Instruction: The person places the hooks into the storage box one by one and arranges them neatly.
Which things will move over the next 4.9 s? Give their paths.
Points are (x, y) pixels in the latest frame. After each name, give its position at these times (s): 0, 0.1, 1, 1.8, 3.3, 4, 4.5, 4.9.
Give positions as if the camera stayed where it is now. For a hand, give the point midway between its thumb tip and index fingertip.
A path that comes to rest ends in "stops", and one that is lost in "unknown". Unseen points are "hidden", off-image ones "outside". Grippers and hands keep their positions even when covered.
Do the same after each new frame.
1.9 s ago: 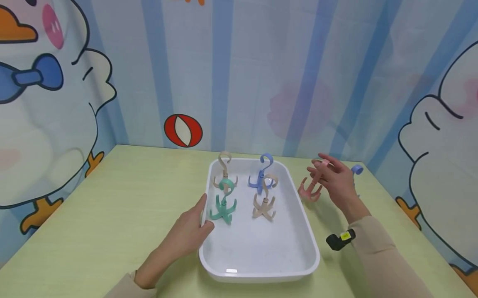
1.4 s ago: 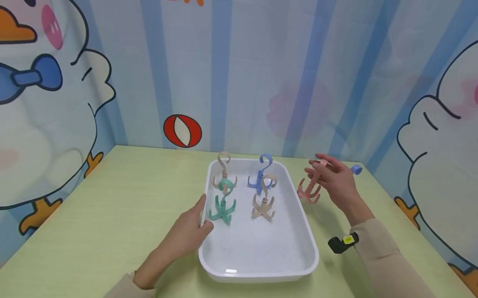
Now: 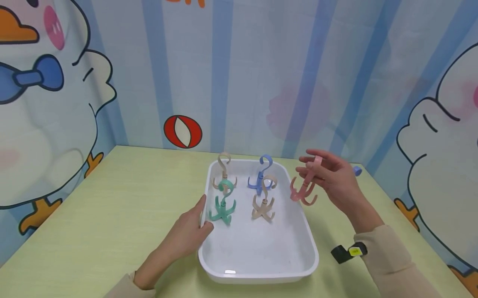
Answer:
pink plastic four-prong hook: (305, 185) (304, 185) (282, 204) (252, 221) (231, 241) stops
right hand: (300, 158) (298, 158) (274, 175) (242, 192) (220, 216) (222, 219) (227, 207) (239, 196)

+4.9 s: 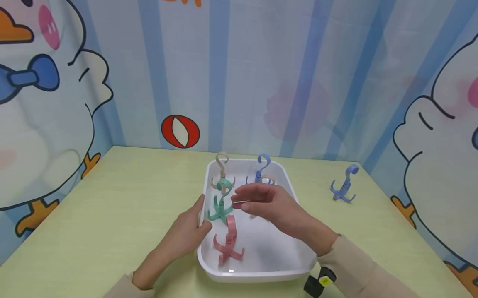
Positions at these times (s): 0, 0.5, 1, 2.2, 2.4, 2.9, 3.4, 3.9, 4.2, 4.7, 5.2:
right hand: (238, 196) (258, 185) (277, 177) (318, 169) (322, 169) (329, 170) (336, 170) (346, 169) (349, 167) (345, 165) (339, 163)

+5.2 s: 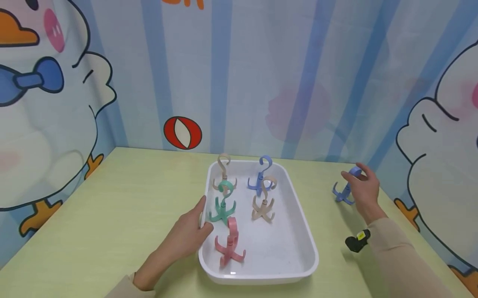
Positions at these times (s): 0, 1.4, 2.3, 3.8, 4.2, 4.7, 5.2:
blue plastic four-prong hook: (347, 189) (332, 186) (326, 184) (310, 192) (302, 202) (291, 218) (281, 235)
right hand: (342, 164) (330, 161) (319, 160) (301, 165) (294, 173) (283, 188) (272, 209)

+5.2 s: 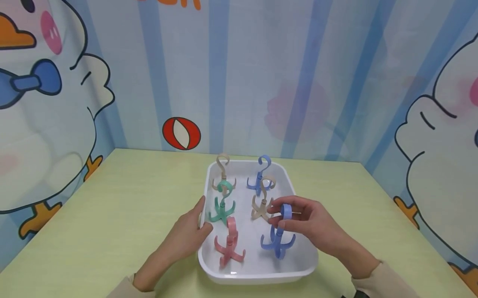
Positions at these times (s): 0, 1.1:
blue plastic four-prong hook: (279, 234) (276, 245)
right hand: (271, 209) (268, 221)

